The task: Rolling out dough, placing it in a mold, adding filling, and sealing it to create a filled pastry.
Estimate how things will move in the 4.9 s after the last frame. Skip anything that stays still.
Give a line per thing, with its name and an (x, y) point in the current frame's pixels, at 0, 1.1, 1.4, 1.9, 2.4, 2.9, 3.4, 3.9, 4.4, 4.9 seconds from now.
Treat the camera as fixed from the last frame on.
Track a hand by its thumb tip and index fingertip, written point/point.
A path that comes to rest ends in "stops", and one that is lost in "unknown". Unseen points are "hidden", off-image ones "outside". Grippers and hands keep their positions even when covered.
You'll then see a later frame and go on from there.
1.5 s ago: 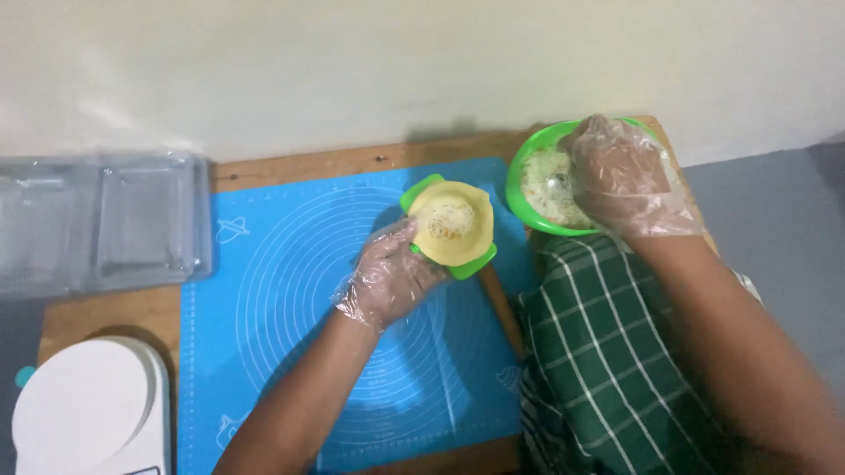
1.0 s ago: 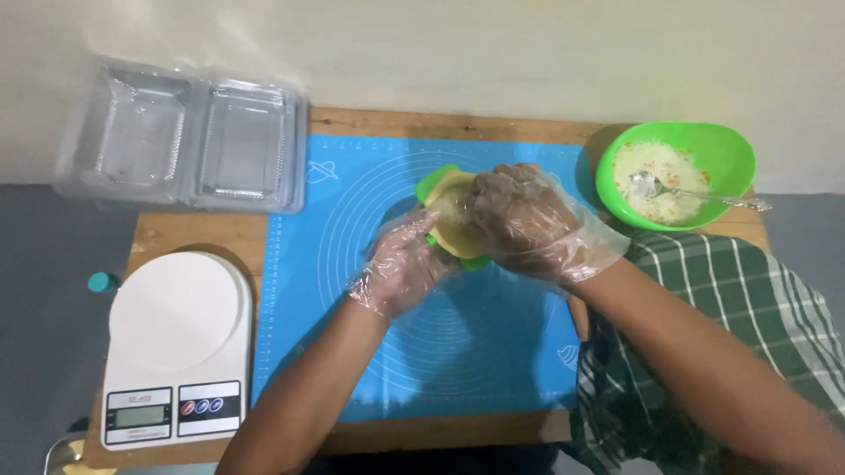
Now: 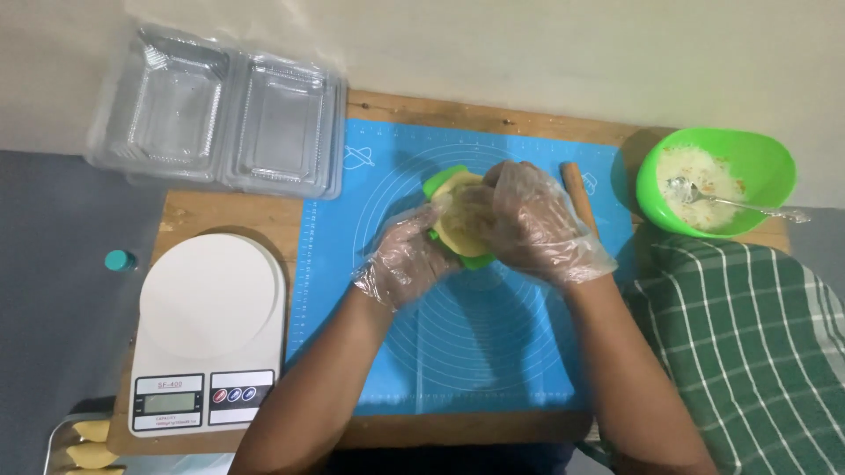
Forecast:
left hand: (448, 201)/(456, 190) (447, 200)/(460, 195) (443, 203)/(455, 199) (443, 200)/(457, 196) (440, 198)/(453, 193) (439, 200)/(452, 193) (435, 202)/(449, 197) (430, 207)/(445, 199) (422, 203)/(438, 193) (428, 198)/(445, 190)
right hand: (476, 229)/(492, 187) (498, 227)/(494, 222) (513, 225)/(510, 208) (510, 233)/(499, 203) (520, 229)/(512, 192) (502, 232)/(494, 196) (534, 233)/(537, 168) (518, 240)/(525, 169) (520, 234)/(503, 192) (503, 243)/(493, 218)

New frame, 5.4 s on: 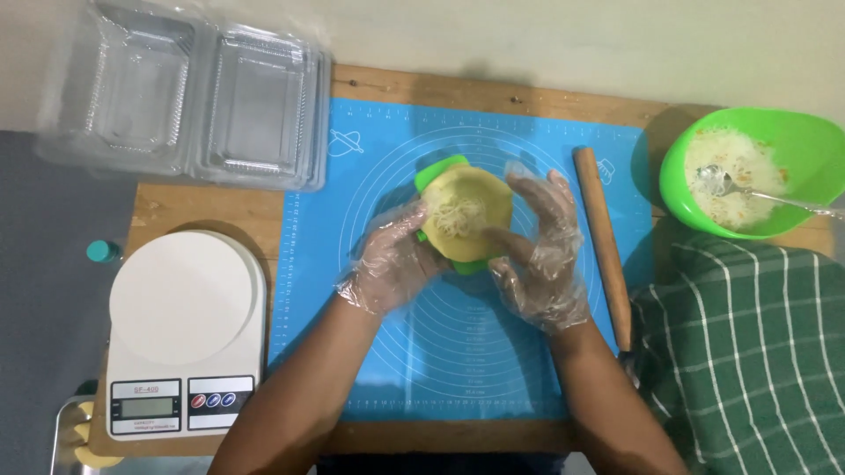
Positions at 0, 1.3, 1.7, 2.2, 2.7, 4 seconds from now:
green plastic dumpling mold: (459, 215) (472, 230) (467, 227) (477, 204) (468, 212) (473, 230)
round dough wrapper with filling: (465, 214) (476, 228) (470, 228) (479, 206) (471, 213) (473, 231)
left hand: (433, 197)/(443, 190) (447, 212)/(462, 204) (436, 196)/(463, 188) (449, 211)/(437, 175) (438, 207)/(433, 176) (446, 197)/(453, 185)
right hand: (488, 270)/(481, 241) (487, 258)/(474, 207) (502, 212)/(505, 179) (508, 202)/(508, 188) (499, 204)/(500, 191) (502, 213)/(505, 188)

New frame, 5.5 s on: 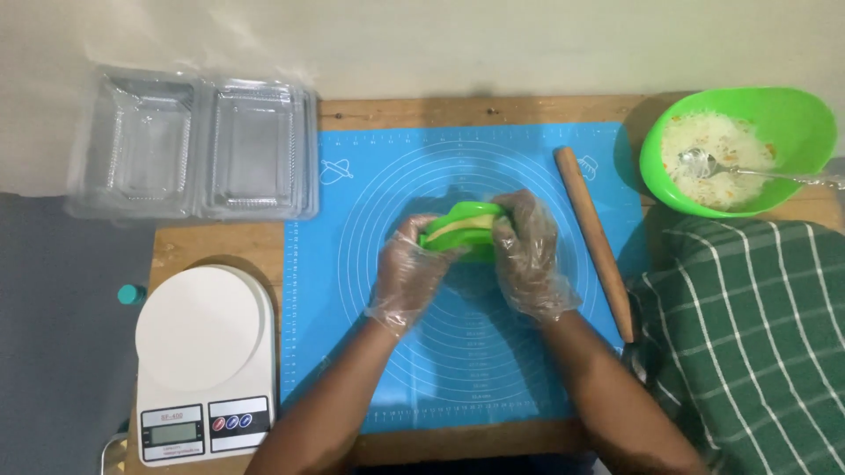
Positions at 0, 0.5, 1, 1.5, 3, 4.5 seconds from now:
green plastic dumpling mold: (463, 231) (452, 260) (445, 250) (437, 245) (433, 248) (416, 248)
round dough wrapper with filling: (461, 226) hidden hidden hidden (434, 244) (426, 240)
left hand: (478, 247)/(450, 223) (440, 242)/(435, 238) (444, 239)/(436, 241) (421, 245)/(421, 235) (414, 238)/(419, 233) (370, 218)/(388, 223)
right hand: (500, 227)/(488, 204) (454, 240)/(474, 241) (495, 210)/(488, 223) (449, 234)/(462, 248) (451, 232)/(465, 248) (422, 267)/(430, 228)

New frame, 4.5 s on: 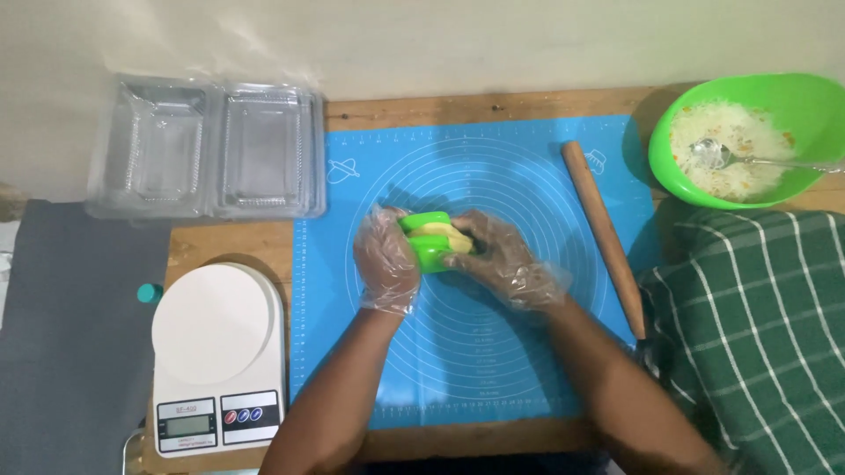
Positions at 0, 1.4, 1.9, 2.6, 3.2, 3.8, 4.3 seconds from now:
green plastic dumpling mold: (430, 243) (459, 251) (455, 250) (454, 257) (456, 249) (446, 256) (452, 247)
round dough wrapper with filling: (440, 235) hidden (453, 245) (450, 252) (448, 251) (446, 249) hidden
left hand: (384, 214)/(402, 219) (413, 241)/(413, 249) (427, 244)/(427, 232) (440, 243)/(436, 236) (440, 249)/(430, 241) (418, 237)/(427, 231) (432, 244)/(432, 237)
right hand: (437, 262)/(443, 223) (484, 214)/(500, 227) (479, 214)/(485, 230) (458, 249)/(473, 245) (458, 243)/(478, 252) (460, 233)/(471, 225) (445, 239)/(470, 240)

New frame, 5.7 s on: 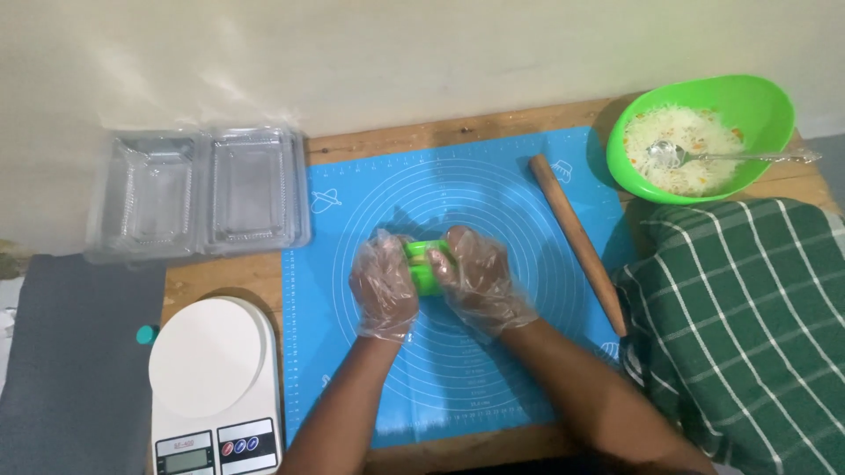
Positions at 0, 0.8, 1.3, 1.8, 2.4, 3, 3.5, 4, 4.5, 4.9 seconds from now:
green plastic dumpling mold: (424, 265) (429, 229) (432, 246) (413, 232) (386, 219) (386, 218) (424, 262) (444, 265) stops
round dough wrapper with filling: (420, 260) (429, 224) hidden hidden hidden hidden hidden hidden hidden hidden
strip of excess dough: hidden hidden hidden (472, 220) (438, 234) (444, 228) (518, 190) (538, 337) (622, 425) (618, 450)
left hand: (388, 238)/(391, 231) (444, 242)/(418, 196) (458, 252)/(443, 197) (424, 239)/(415, 200) (380, 226)/(379, 208) (381, 222)/(382, 205) (438, 250)/(424, 219) (472, 267)/(482, 244) (626, 375)/(616, 349) (647, 370)/(629, 385)
right hand: (443, 240)/(447, 241) (451, 230)/(453, 206) (453, 235)/(456, 239) (495, 196)/(501, 188) (439, 237)/(441, 223) (436, 232)/(441, 205) (500, 187)/(497, 181) (554, 332)/(525, 300) (612, 431)/(610, 404) (606, 450)/(597, 447)

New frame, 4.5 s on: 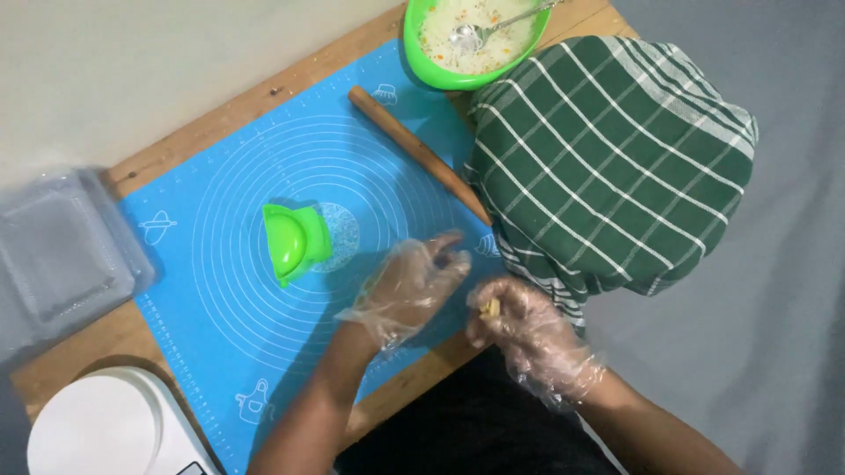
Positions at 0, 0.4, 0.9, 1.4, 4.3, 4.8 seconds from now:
strip of excess dough: (491, 309) (505, 330) hidden hidden hidden hidden
green checkered cloth: (607, 168) (607, 168) (601, 170) (603, 177) (597, 194) (566, 179)
left hand: (469, 265)/(467, 245) (511, 249)/(502, 269) (517, 238)/(505, 224) (509, 239)/(487, 207) (489, 251)/(489, 231) (356, 253)/(348, 224)
right hand: (484, 318)/(478, 295) (495, 335)/(489, 336) (494, 310)/(474, 310) (451, 326)/(440, 335) (512, 391)/(493, 375) (468, 314)/(460, 283)

